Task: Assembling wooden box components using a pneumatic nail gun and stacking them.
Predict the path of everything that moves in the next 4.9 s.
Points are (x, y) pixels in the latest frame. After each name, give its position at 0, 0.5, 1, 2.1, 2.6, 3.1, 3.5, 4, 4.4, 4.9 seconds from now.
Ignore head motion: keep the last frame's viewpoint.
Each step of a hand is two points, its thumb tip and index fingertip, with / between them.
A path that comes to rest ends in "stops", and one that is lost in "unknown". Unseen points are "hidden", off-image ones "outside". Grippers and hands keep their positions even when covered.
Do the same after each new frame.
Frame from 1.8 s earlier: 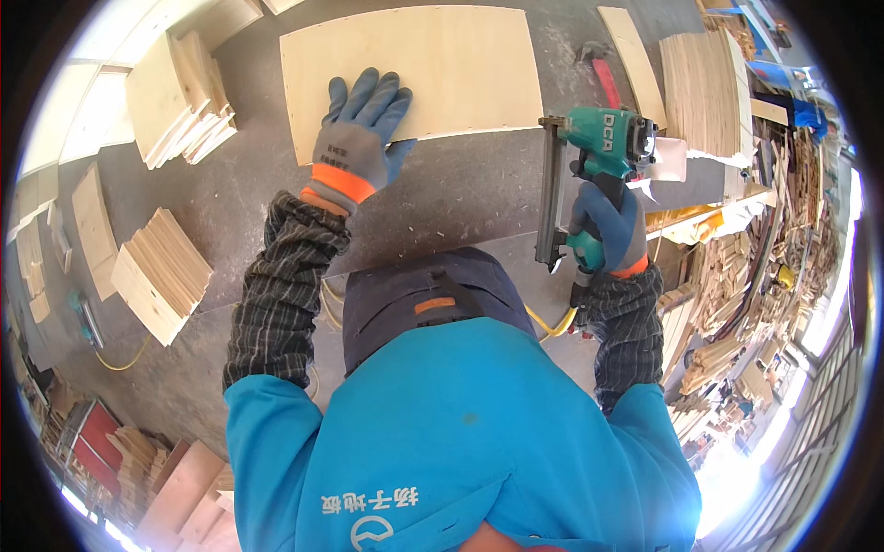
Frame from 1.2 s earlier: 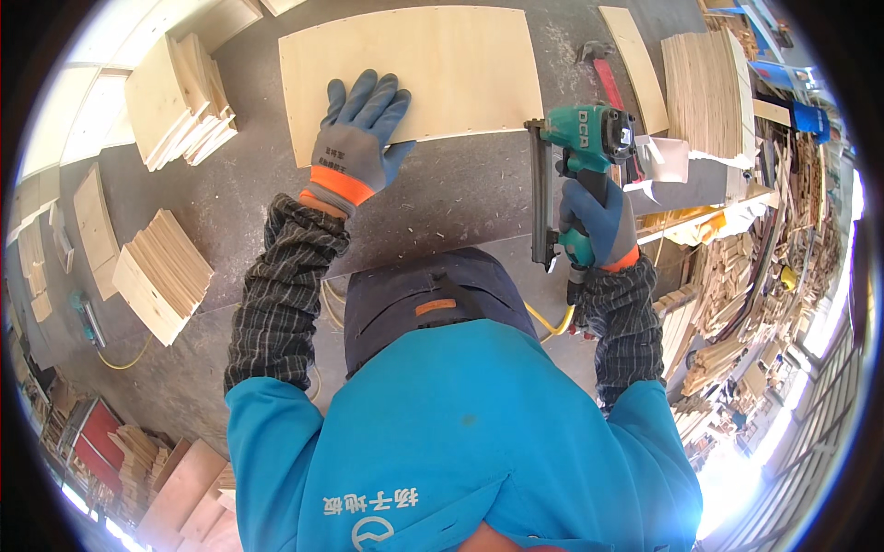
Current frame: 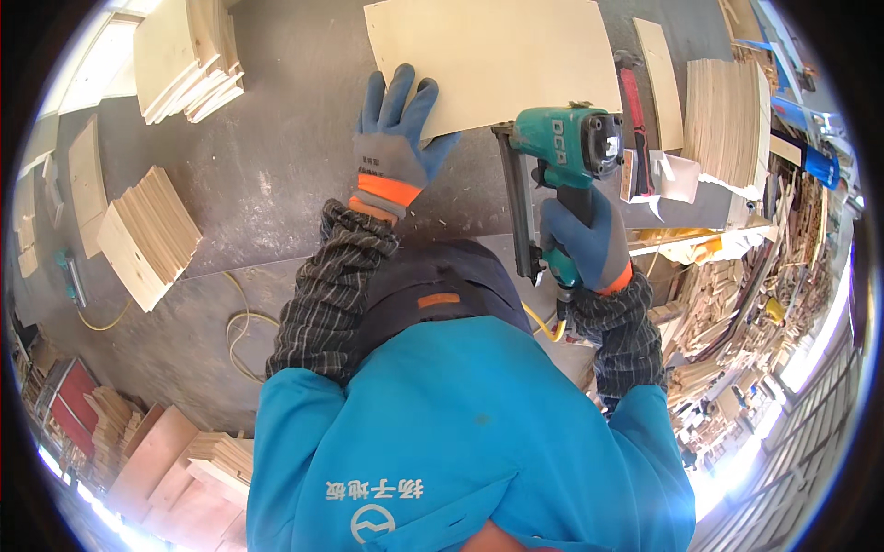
light plywood box: (495, 61) (489, 62) (485, 63) (485, 57) (484, 54) (483, 54) (484, 61) (456, 63) (461, 56) (501, 37)
teal pneumatic nail gun: (559, 172) (552, 165) (556, 175) (529, 171) (493, 172) (492, 171) (586, 202) (595, 255) (594, 243) (598, 251)
left hand: (452, 129)/(434, 88) (456, 128)/(439, 91) (438, 134)/(429, 86) (429, 135)/(434, 87) (431, 134)/(437, 87) (431, 134)/(436, 88) (410, 137)/(422, 87) (327, 34)/outside (463, 116)/(403, 74) (464, 107)/(434, 47)
right hand: (551, 205)/(546, 193) (544, 194)/(540, 184) (547, 206)/(542, 202) (517, 207)/(512, 189) (482, 208)/(480, 190) (479, 207)/(479, 188) (570, 230)/(568, 210) (583, 268)/(584, 264) (583, 259)/(587, 250) (586, 269)/(585, 266)

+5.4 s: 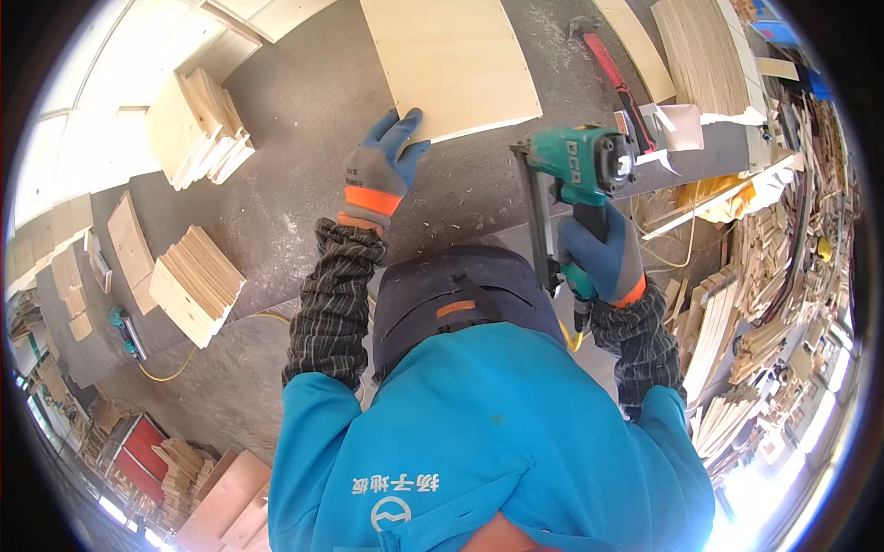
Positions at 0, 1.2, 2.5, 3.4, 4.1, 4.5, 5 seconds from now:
light plywood box: (450, 62) (445, 63) (445, 66) (447, 69) (449, 66) (451, 70) (444, 45)
teal pneumatic nail gun: (570, 188) (486, 156) (551, 150) (551, 149) (580, 142) (582, 147) (608, 117)
right hand: (566, 224)/(564, 215) (474, 187)/(486, 184) (545, 171)/(543, 167) (549, 171)/(543, 167) (574, 164)/(575, 173) (577, 168)/(570, 163) (595, 143)/(606, 131)

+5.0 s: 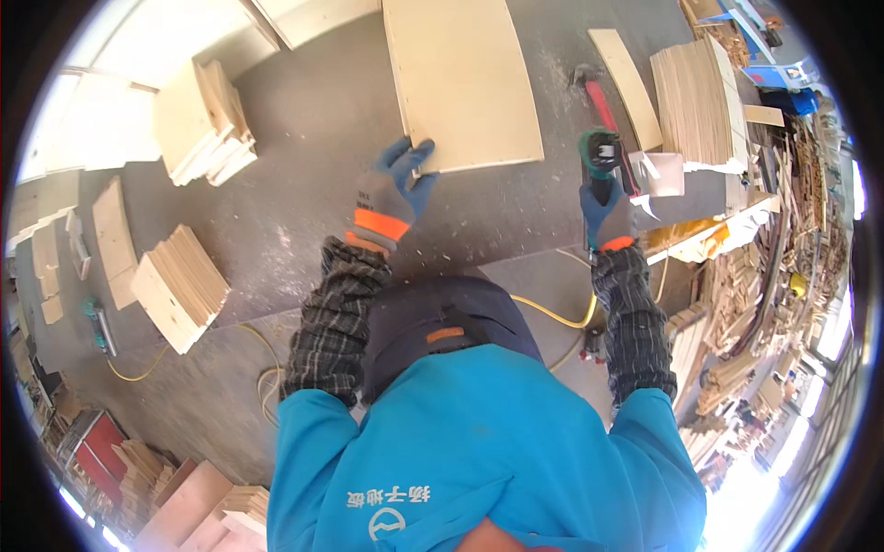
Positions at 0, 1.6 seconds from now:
light plywood box: (463, 83) (494, 174)
left hand: (434, 172)/(431, 145) (457, 227)/(458, 211)
right hand: (587, 189)/(597, 178) (591, 283)/(587, 250)

